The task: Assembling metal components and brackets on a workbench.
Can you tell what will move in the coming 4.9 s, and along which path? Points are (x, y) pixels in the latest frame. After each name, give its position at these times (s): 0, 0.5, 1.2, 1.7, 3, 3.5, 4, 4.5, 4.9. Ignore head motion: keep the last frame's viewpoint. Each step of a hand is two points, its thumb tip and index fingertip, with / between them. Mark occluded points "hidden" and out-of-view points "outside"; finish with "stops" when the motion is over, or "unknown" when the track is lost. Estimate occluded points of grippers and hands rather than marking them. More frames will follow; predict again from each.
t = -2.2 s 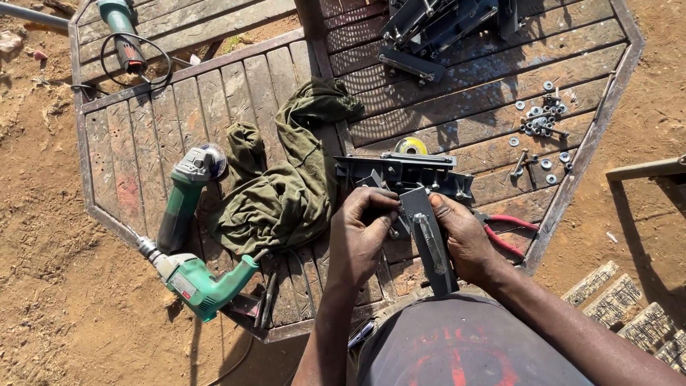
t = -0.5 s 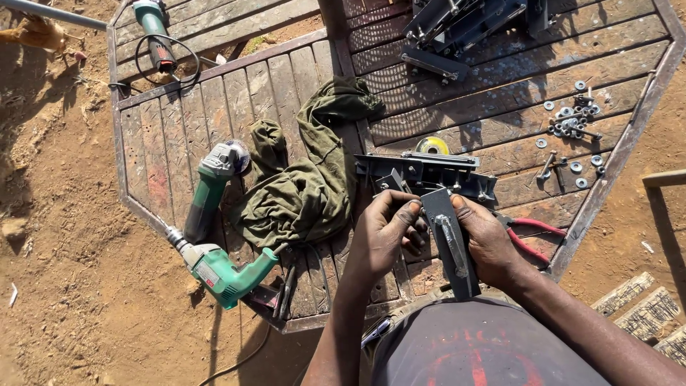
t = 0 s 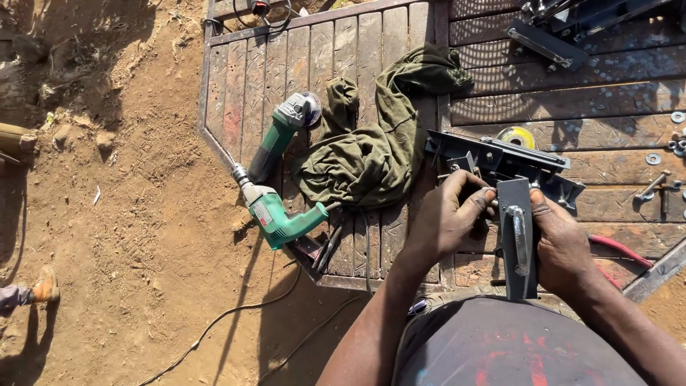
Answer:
dark metal bracket with welded bar and bolts: (518, 239) (519, 245) (517, 247) (516, 248) (519, 245) (539, 229) (545, 213) (558, 215) (556, 216)
small steel nut: hidden hidden hidden hidden (495, 206) (520, 185) stops
left hand: (492, 194)/(487, 194) (492, 211)/(496, 195) (492, 202)/(491, 205) (490, 198)/(492, 201) (485, 201)/(491, 188) (439, 241)/(446, 233) (500, 260)/(494, 250) (516, 259)/(512, 244) (517, 256)/(513, 245)
right hand: (533, 189)/(504, 204) (537, 194)/(512, 214) (533, 199)/(503, 203) (532, 199)/(512, 213) (535, 192)/(513, 209) (569, 186)/(548, 199) (581, 176)/(559, 188) (594, 175)/(571, 191) (596, 175)/(572, 192)

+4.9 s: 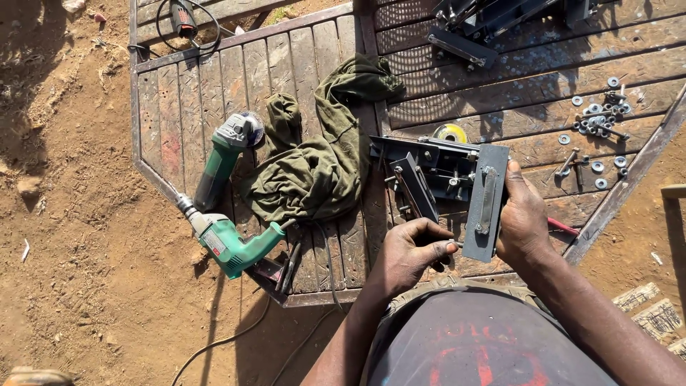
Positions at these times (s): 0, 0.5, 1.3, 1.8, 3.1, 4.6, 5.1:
small steel nut: (451, 242) hidden hidden hidden hidden (463, 248) (465, 250)
left hand: (457, 246)/(453, 236) (458, 244)/(454, 238) (460, 243)/(455, 235) (452, 245)/(458, 228) (461, 251)/(468, 236) stops
right hand: (512, 160)/(495, 178) (515, 160)/(497, 178) (517, 158)/(500, 177) (519, 157)/(499, 177) (526, 159)/(508, 184) (522, 166)/(503, 189) (516, 162)/(498, 186)

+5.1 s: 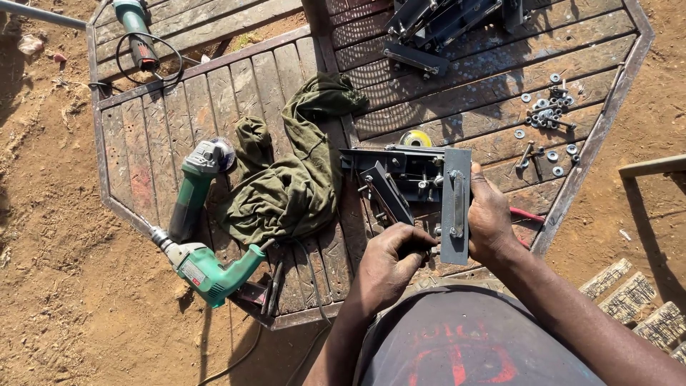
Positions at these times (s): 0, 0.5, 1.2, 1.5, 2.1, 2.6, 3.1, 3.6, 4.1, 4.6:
dark metal bracket with welded bar and bolts: (456, 206) (453, 207) (457, 200) (456, 198) (455, 205) (479, 207) (458, 214) (442, 243) (460, 178) hidden
left hand: (428, 254)/(436, 238) (416, 249)/(433, 234) (421, 243)/(430, 227) (410, 245)/(430, 231) (404, 243)/(425, 233) (354, 232)/(354, 225) (359, 247)/(360, 242) (367, 251)/(365, 246) (378, 248)/(370, 243) (371, 244)/(368, 242)
right hand: (471, 162)/(458, 185) (472, 162)/(460, 188) (481, 157)/(469, 183) (481, 157)/(470, 184) (476, 162)/(461, 185) (467, 179)/(450, 167) (469, 187)/(449, 190) (437, 217)/(443, 219) (462, 152)/(469, 152) unknown

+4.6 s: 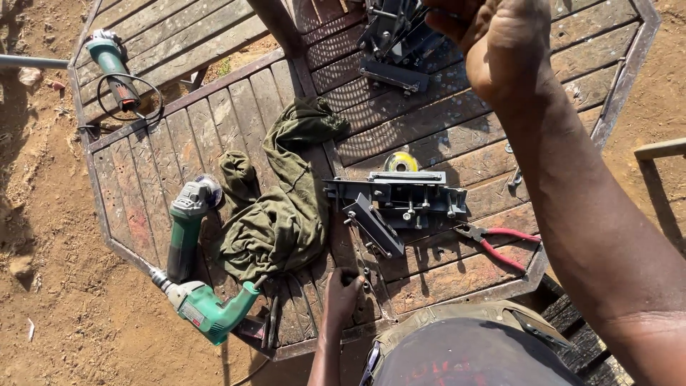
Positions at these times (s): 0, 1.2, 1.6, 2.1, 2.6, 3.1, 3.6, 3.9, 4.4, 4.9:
dark metal bracket with welded bar and bolts: (374, 226) (374, 226) (374, 226) (374, 226) (370, 224) (372, 242) (364, 249) (377, 260) (387, 290) (386, 291)
left hand: (361, 278)/(359, 275) (370, 280)/(363, 276) (367, 280)/(361, 275) (363, 283)/(357, 278) (365, 283)/(357, 277) (361, 284)/(353, 277) (361, 283)/(357, 277) (357, 279)/(356, 270) (350, 265)/(358, 253) (348, 269)/(353, 263)

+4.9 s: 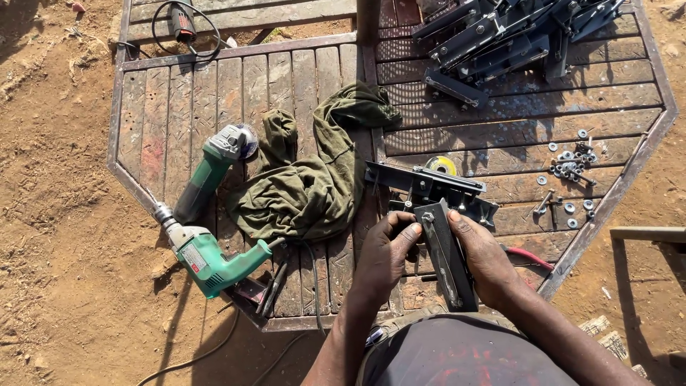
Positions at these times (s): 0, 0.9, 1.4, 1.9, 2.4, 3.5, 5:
left hand: (422, 223)/(423, 221) (415, 224)/(416, 222) (417, 226)/(418, 222) (417, 226)/(418, 223) (421, 221)/(421, 218) (383, 272)/(389, 259) (413, 233)/(413, 229)
right hand: (447, 212)/(434, 222) (461, 206)/(446, 224) (463, 205)/(448, 225) (461, 206)/(446, 224) (456, 202)/(445, 221) (464, 209)/(455, 218) (467, 211)/(452, 233)

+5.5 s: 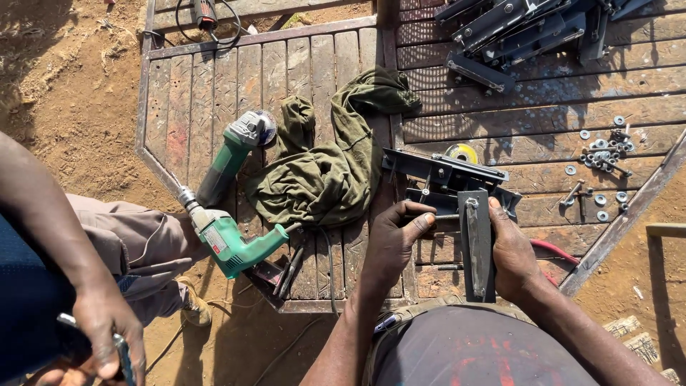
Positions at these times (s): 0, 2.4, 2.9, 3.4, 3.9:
dark metal bracket with welded bar and bolts: (476, 246) (498, 242) (505, 248) (498, 253) (499, 252)
left hand: (434, 217)/(434, 209) (483, 349)/(466, 351) (459, 216)/(458, 229) (461, 227)/(460, 224) (465, 222)/(467, 212)
right hand: (491, 196)/(474, 218) (524, 195)/(492, 203) (526, 194)/(513, 224) (516, 200)/(502, 229) (516, 195)/(503, 226)

